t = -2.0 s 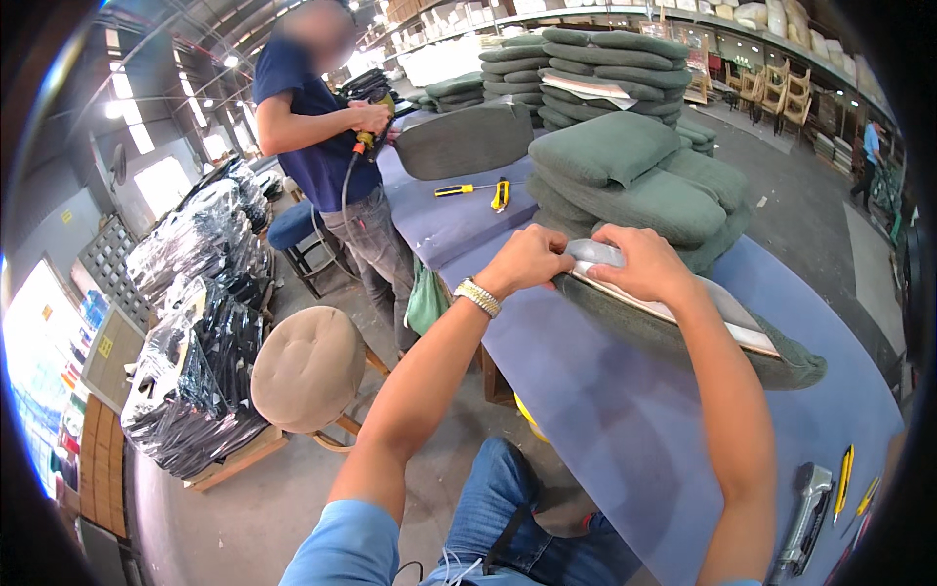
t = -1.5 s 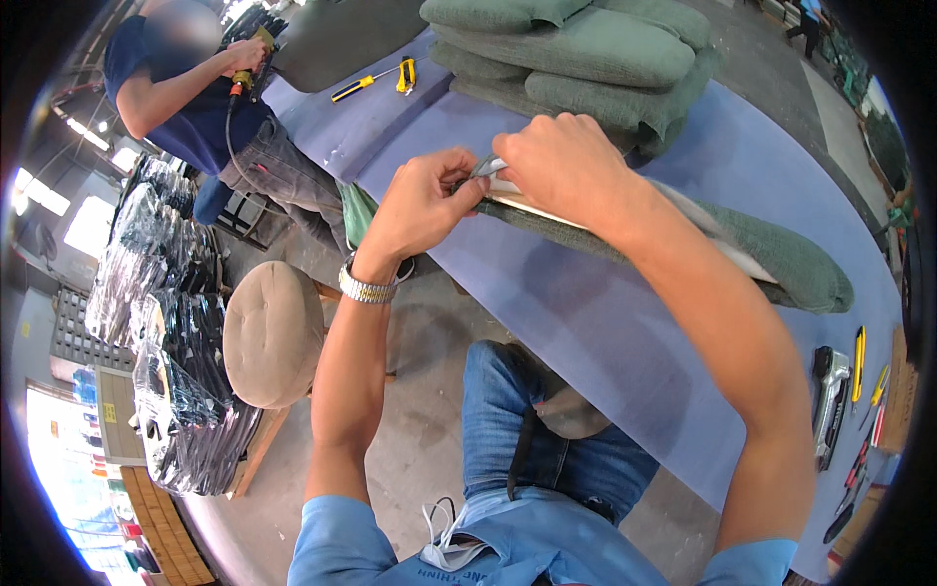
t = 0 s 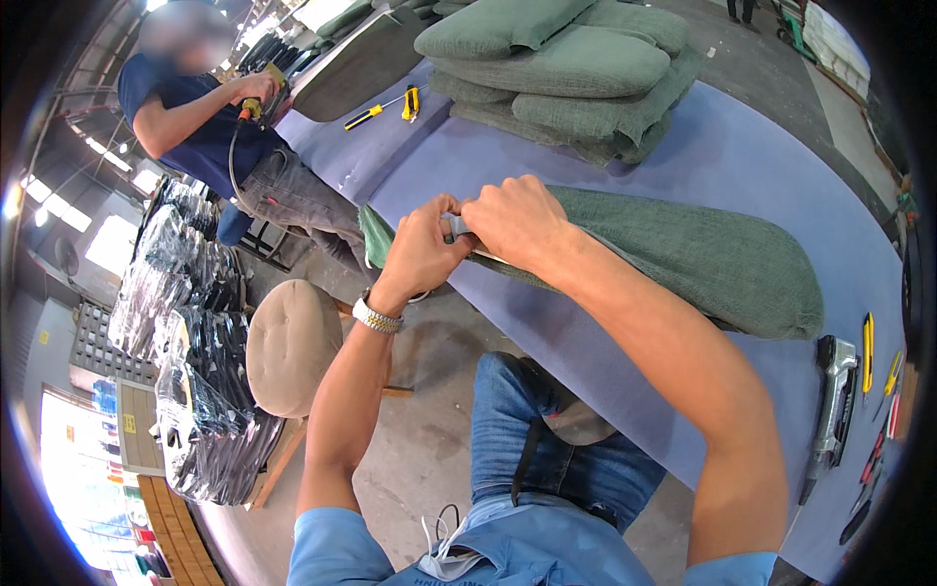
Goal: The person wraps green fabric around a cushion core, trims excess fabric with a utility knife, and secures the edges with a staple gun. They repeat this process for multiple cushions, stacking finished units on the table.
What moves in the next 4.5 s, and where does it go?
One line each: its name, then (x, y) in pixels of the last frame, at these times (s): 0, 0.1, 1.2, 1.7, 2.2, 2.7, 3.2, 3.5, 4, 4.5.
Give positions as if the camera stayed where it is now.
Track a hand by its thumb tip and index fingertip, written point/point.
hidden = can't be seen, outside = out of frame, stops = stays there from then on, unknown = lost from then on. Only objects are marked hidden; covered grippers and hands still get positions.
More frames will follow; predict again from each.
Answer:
green fabric-covered cushion: (651, 252) (649, 256) (652, 236) (700, 265) (735, 283) (705, 284) (679, 291) (678, 296) (630, 182) (500, 153)
left hand: (467, 239)/(459, 222) (465, 240)/(459, 222) (456, 245)/(447, 227) (753, 218)/(743, 197) (766, 293)/(797, 248) (771, 253)/(789, 231) (789, 265)/(790, 247) (785, 262)/(799, 249) (697, 35)/outside (345, 5)/outside
right hand: (481, 233)/(487, 229) (479, 237)/(484, 229) (832, 184)/(779, 175) (847, 207)/(792, 200) (844, 217)/(794, 220) (831, 222)/(793, 226) (813, 247)/(791, 243) (811, 247)/(792, 239) unknown

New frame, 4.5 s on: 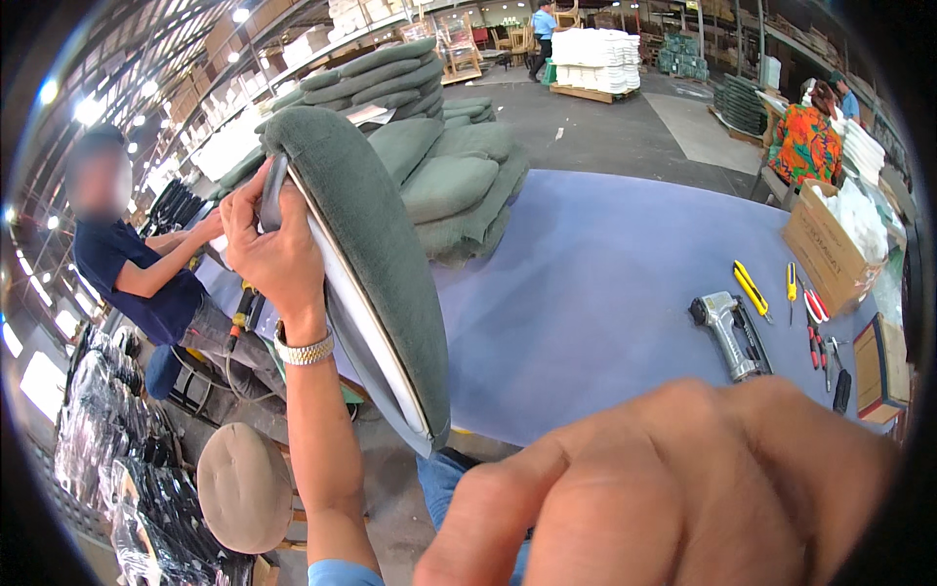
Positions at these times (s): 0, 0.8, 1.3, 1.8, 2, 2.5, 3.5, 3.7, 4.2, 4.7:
green fabric-covered cushion: (369, 271) (335, 273) (394, 296) (444, 315) (373, 300) (346, 259) (462, 329) (458, 323) (451, 309) (446, 294)
yellow utility knife: (751, 289) (751, 289) (751, 289) (751, 289) (751, 289) (751, 289) (743, 294) (757, 308) (675, 198) (454, 136)
left hand: (275, 190)/(263, 167) (289, 184)/(289, 162) unknown
right hand: (645, 578)/(451, 575) (429, 432)/(373, 412) (542, 228)/(528, 218) (474, 294)/(461, 262) (427, 305)/(421, 270) (440, 324)/(426, 321) (743, 318)/(747, 298) (755, 314)/(757, 298) (685, 190)/(688, 187) (496, 133)/(478, 140)

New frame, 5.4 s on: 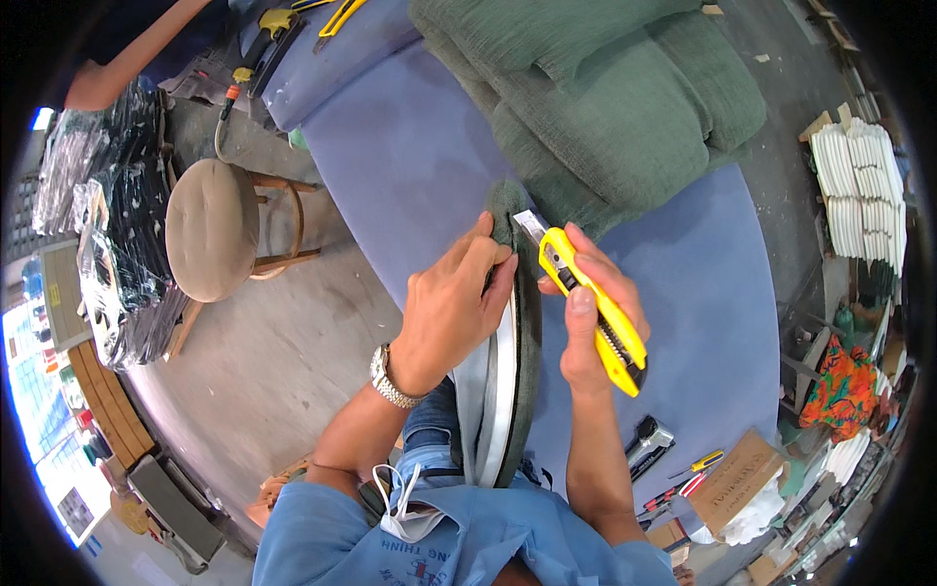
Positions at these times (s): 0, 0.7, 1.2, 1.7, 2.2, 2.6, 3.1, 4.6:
yellow utility knife: (589, 305) (573, 316) (572, 318) (569, 315) (582, 312) (570, 313) (572, 336) (564, 305)
left hand: (506, 262)/(495, 254) (481, 249)/(468, 255) (482, 252)/(468, 252) (486, 248)/(479, 235) (493, 248)/(486, 235) (490, 245)/(480, 235) (480, 238)/(475, 227) (488, 236)/(475, 227)
right hand: (577, 289)/(578, 254) (536, 297)/(540, 277) (531, 293)/(537, 279) (532, 287)/(535, 273) (544, 282)/(547, 269) (535, 286)/(540, 277) (536, 311)/(542, 297) (529, 278)/(538, 269)

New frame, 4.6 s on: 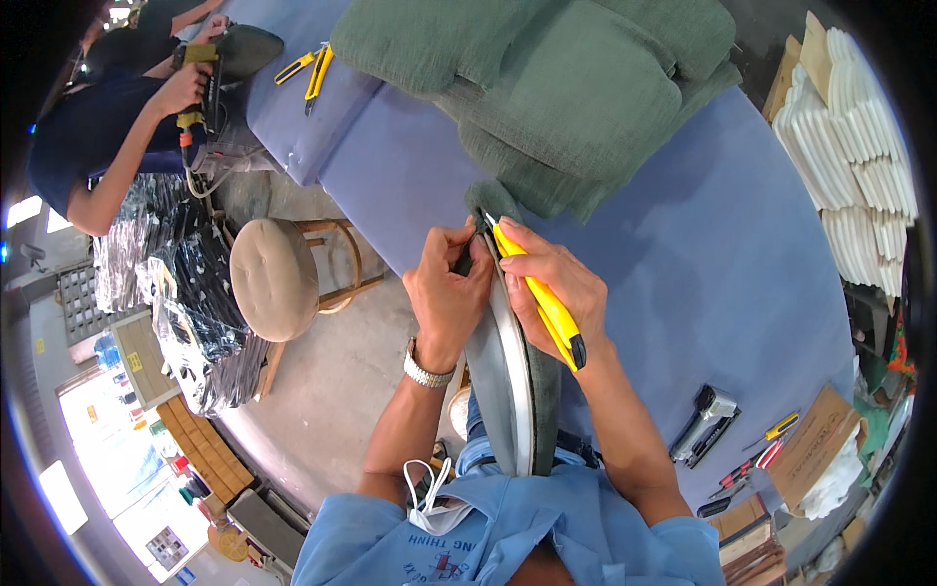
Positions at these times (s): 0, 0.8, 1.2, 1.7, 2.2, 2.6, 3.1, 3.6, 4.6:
green fabric-covered cushion: (515, 337) (520, 339) (514, 338) (518, 334) (518, 350) (514, 367) (552, 422) (634, 398) (634, 382)
yellow utility knife: (537, 292) (550, 313) (560, 332) (716, 367) (735, 380) stops
left hand: (478, 240)/(465, 235) (481, 232)/(472, 220) (477, 235)/(468, 225) (473, 227)/(472, 218) (498, 296)/(461, 252) (488, 314)/(477, 298) (501, 375)/(511, 350) (630, 398)/(667, 372) (634, 388)/(669, 376)
right hand: (510, 272)/(511, 263) (523, 291)/(523, 282) (536, 304)/(543, 294) (708, 367)/(731, 349) (467, 186)/(459, 181) (487, 172)/(477, 189) (695, 349)/(646, 329) (718, 375)/(695, 359) (670, 383)/(658, 389)

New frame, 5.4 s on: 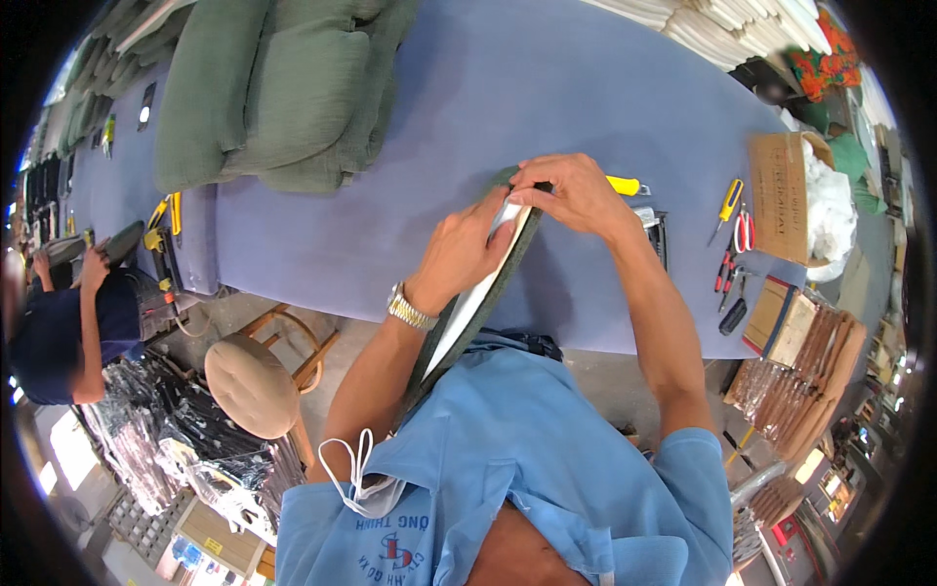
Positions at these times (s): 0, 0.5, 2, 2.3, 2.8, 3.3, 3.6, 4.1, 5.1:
green fabric-covered cushion: (471, 293) (486, 285) (424, 280) (426, 284) (438, 287) (425, 284) (436, 262) (461, 290) (441, 259)
left hand: (511, 223)/(504, 189) (520, 190)/(517, 181) (473, 213)/(475, 190) (494, 219)/(496, 203) (513, 230)/(505, 203) (495, 211)/(482, 174) (335, 340)/(317, 327) (363, 335)/(370, 321) (360, 306)/(336, 267)
right hand: (514, 198)/(519, 188) (524, 178)/(530, 177) (488, 151)/(468, 150) (492, 181)/(481, 156) (512, 194)/(500, 166) (497, 168)/(486, 144) (507, 164)/(495, 140) (604, 204)/(587, 188) (590, 239)/(600, 226)

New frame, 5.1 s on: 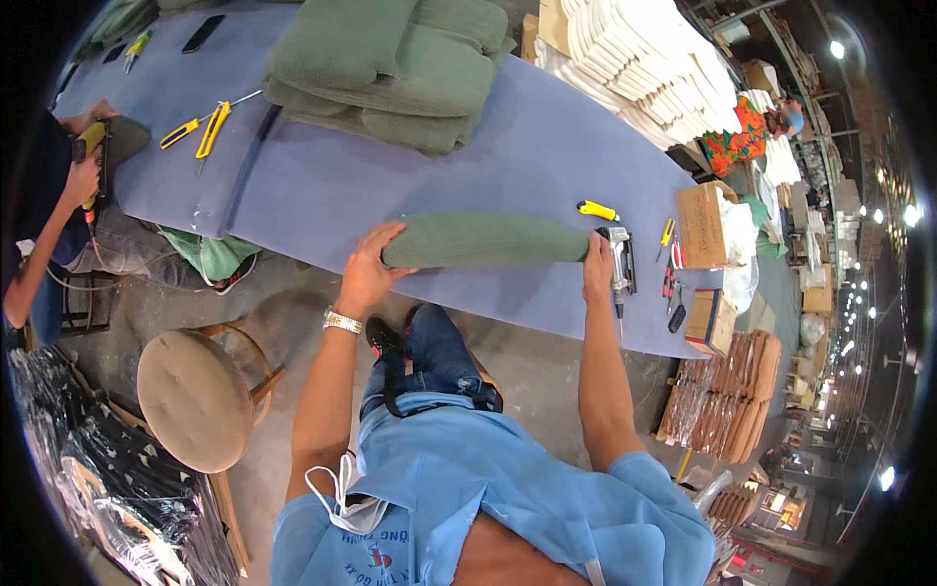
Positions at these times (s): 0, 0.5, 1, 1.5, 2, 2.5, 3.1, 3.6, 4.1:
green fabric-covered cushion: (490, 240) (481, 220) (499, 214) (637, 184) (588, 156) (515, 229) (518, 249) (528, 234) (725, 126)
left hand: (413, 272)/(403, 227) (414, 246)/(391, 207) (504, 199)/(478, 158) (630, 140)/(600, 97) (542, 250)/(514, 215) (499, 285)/(476, 242) (484, 270)/(455, 264) (430, 276)/(439, 267) (653, 250)/(637, 183)
right hand: (594, 236)/(593, 234) (586, 212)/(579, 214) (554, 252)/(541, 250) (677, 159)/(661, 129) (665, 75)/(625, 79) (554, 156)/(543, 166) (578, 189)/(568, 183) (630, 182)/(631, 158) (717, 189)/(699, 147)

